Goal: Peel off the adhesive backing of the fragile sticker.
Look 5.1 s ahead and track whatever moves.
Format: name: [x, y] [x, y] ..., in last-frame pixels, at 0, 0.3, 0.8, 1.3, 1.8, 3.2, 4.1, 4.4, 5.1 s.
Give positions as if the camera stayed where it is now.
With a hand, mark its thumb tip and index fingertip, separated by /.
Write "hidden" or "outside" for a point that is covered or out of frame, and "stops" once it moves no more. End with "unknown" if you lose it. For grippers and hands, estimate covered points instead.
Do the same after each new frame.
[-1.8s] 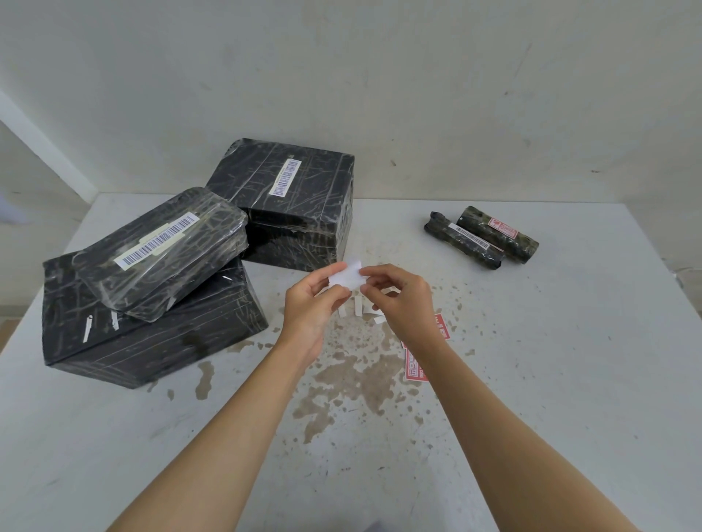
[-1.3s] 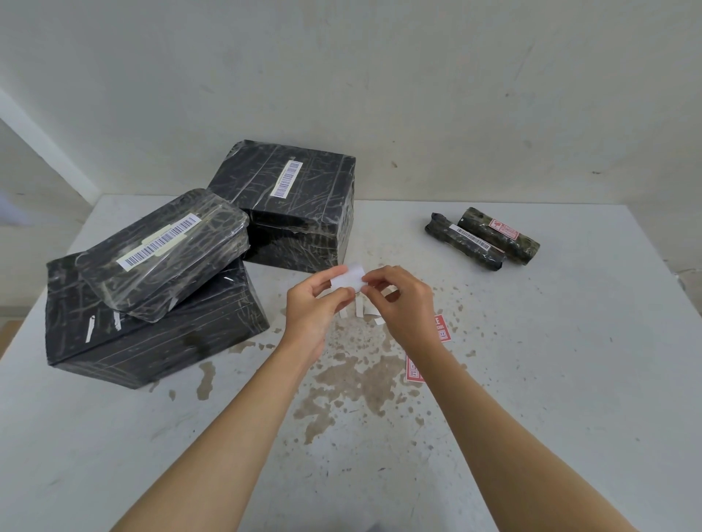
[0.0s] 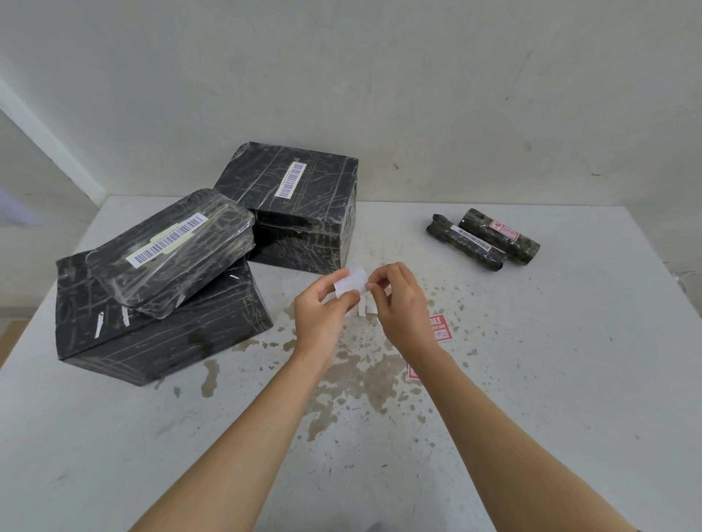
red and white fragile sticker: [351, 282] [346, 271] [356, 283] [368, 305] [363, 309] [360, 310] [354, 315] [357, 314] [359, 308]
left hand: [357, 293]/[349, 268] [349, 290]/[342, 264] [354, 295]/[347, 279] [364, 286]/[369, 281] [364, 292]/[367, 284] [365, 288]/[371, 289] [360, 295]/[366, 289] [357, 294]/[362, 282] [359, 290]/[363, 278]

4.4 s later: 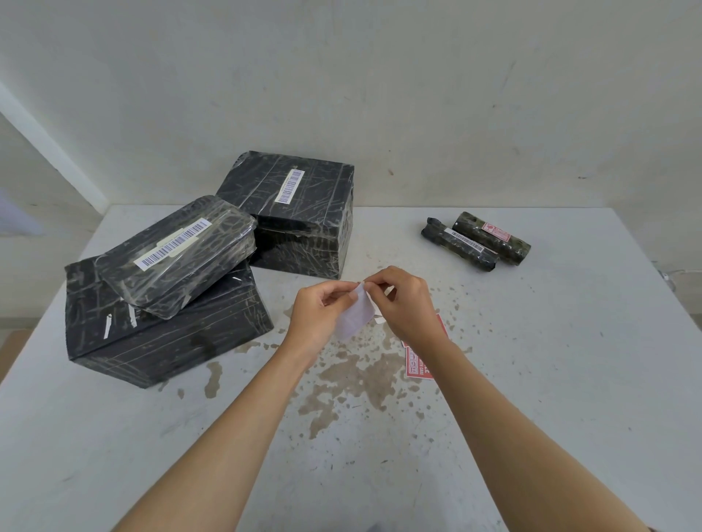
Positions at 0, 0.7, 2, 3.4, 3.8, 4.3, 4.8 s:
red and white fragile sticker: [355, 313] [357, 307] [358, 293] [346, 259] [345, 259] [341, 265] [337, 263]
left hand: [356, 293]/[360, 282] [357, 290]/[361, 278] [346, 279]/[346, 282] [349, 281]/[358, 284] [356, 275]/[364, 279] stops
right hand: [372, 284]/[366, 286] [373, 278]/[369, 284] [366, 287]/[369, 301] [364, 287]/[364, 285] stops

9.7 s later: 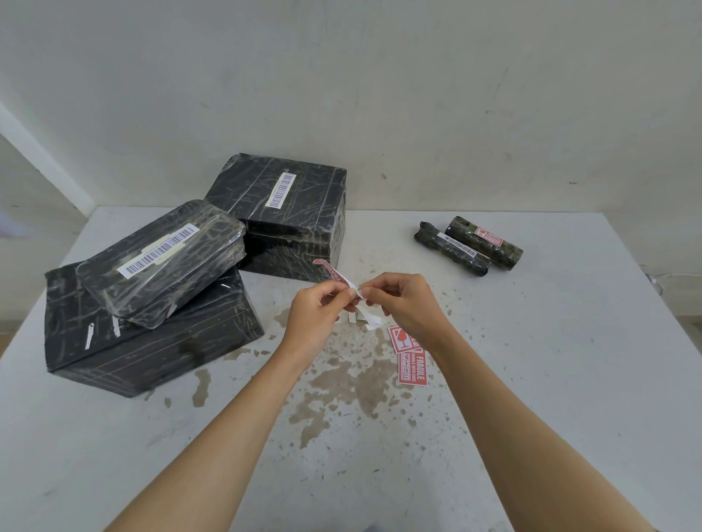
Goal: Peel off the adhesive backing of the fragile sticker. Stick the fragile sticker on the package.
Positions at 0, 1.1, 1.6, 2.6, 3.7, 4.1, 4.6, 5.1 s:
red and white fragile sticker: [333, 273] [315, 296] [348, 301] [350, 302] [197, 199] [194, 208] [369, 234] [351, 323]
flat black wrapped package with rounded corners: [161, 262] [161, 262] [161, 262] [161, 262] [161, 262] [169, 264] [325, 269] [317, 360]
small white adhesive backing strip: [350, 284] [365, 317] [371, 320] [350, 342] stops
left hand: [351, 289]/[361, 293] [309, 310]/[313, 322] [335, 320]/[332, 328] [344, 317]/[340, 325] [78, 244]/[49, 228] [92, 250]/[69, 243] [282, 255]/[248, 235] [281, 350]/[254, 334]
right hand: [364, 290]/[360, 294] [371, 307]/[365, 312] [380, 310]/[368, 307] [358, 298]/[363, 314] [206, 215]/[196, 212] [199, 224]/[193, 223] [369, 252]/[366, 254] [355, 333]/[353, 334]

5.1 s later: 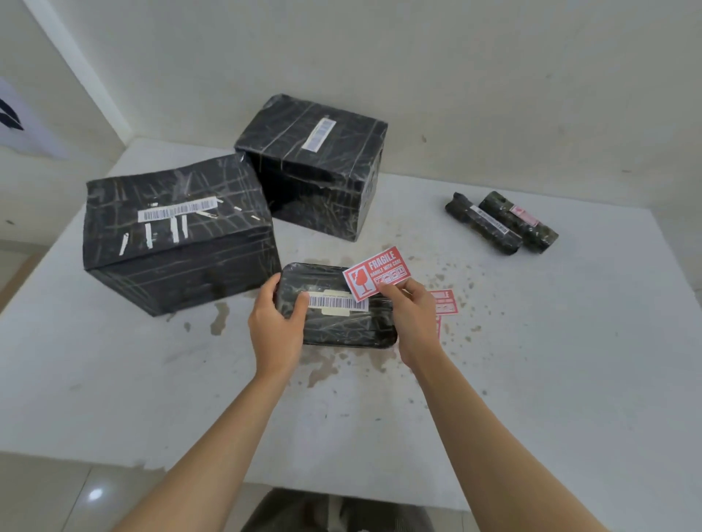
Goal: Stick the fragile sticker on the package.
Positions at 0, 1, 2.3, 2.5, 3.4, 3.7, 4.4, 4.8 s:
red and white fragile sticker: [376, 273] [322, 261] [344, 287] [336, 305] [329, 331] stops
flat black wrapped package with rounded corners: [337, 306] [302, 318] stops
left hand: [304, 289]/[279, 271] [303, 266]/[296, 260] [302, 307]/[301, 282] [288, 304]/[296, 280] [310, 336]/[311, 290] [310, 338]/[311, 289] [310, 339]/[316, 297] [310, 340]/[315, 296]
right hand: [379, 284]/[377, 284] [327, 272]/[325, 276] [365, 283]/[360, 289] [357, 302]/[354, 305] [351, 323]/[347, 328] stops

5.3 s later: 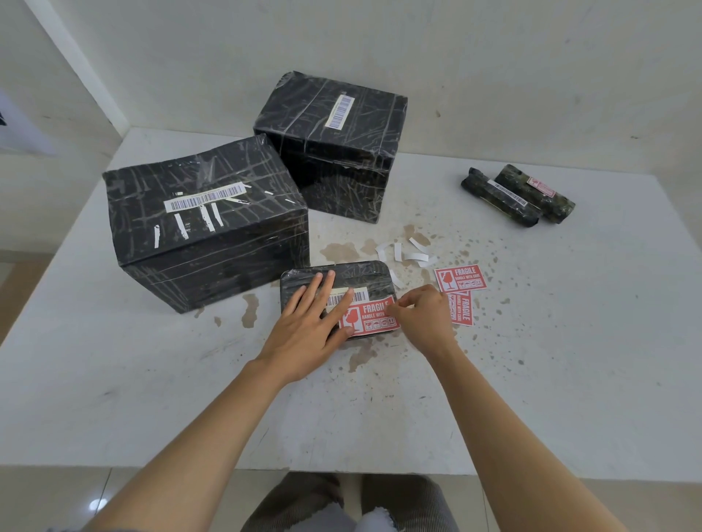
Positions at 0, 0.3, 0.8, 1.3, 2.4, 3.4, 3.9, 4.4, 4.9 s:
red and white fragile sticker: [369, 317] [368, 317] [369, 317] [369, 317] [367, 316] [368, 319] [385, 308] [525, 257] [592, 256]
flat black wrapped package with rounded corners: [339, 302] [339, 302] [339, 302] [339, 302] [339, 302] [339, 302] [359, 296] [505, 233] [576, 236]
left hand: [353, 327]/[350, 280] [353, 328]/[350, 282] [352, 326]/[350, 282] [354, 325]/[349, 281] [354, 334]/[335, 274] [346, 345]/[333, 286] [374, 338]/[347, 283] [476, 230]/[455, 215] [535, 240]/[521, 221]
right hand: [388, 302]/[393, 311] [378, 305]/[394, 305] [380, 307]/[399, 304] [352, 325]/[393, 290] [363, 297]/[392, 286] [363, 329]/[385, 281] [411, 287]/[405, 279] [558, 250]/[542, 244] [609, 256]/[611, 254]

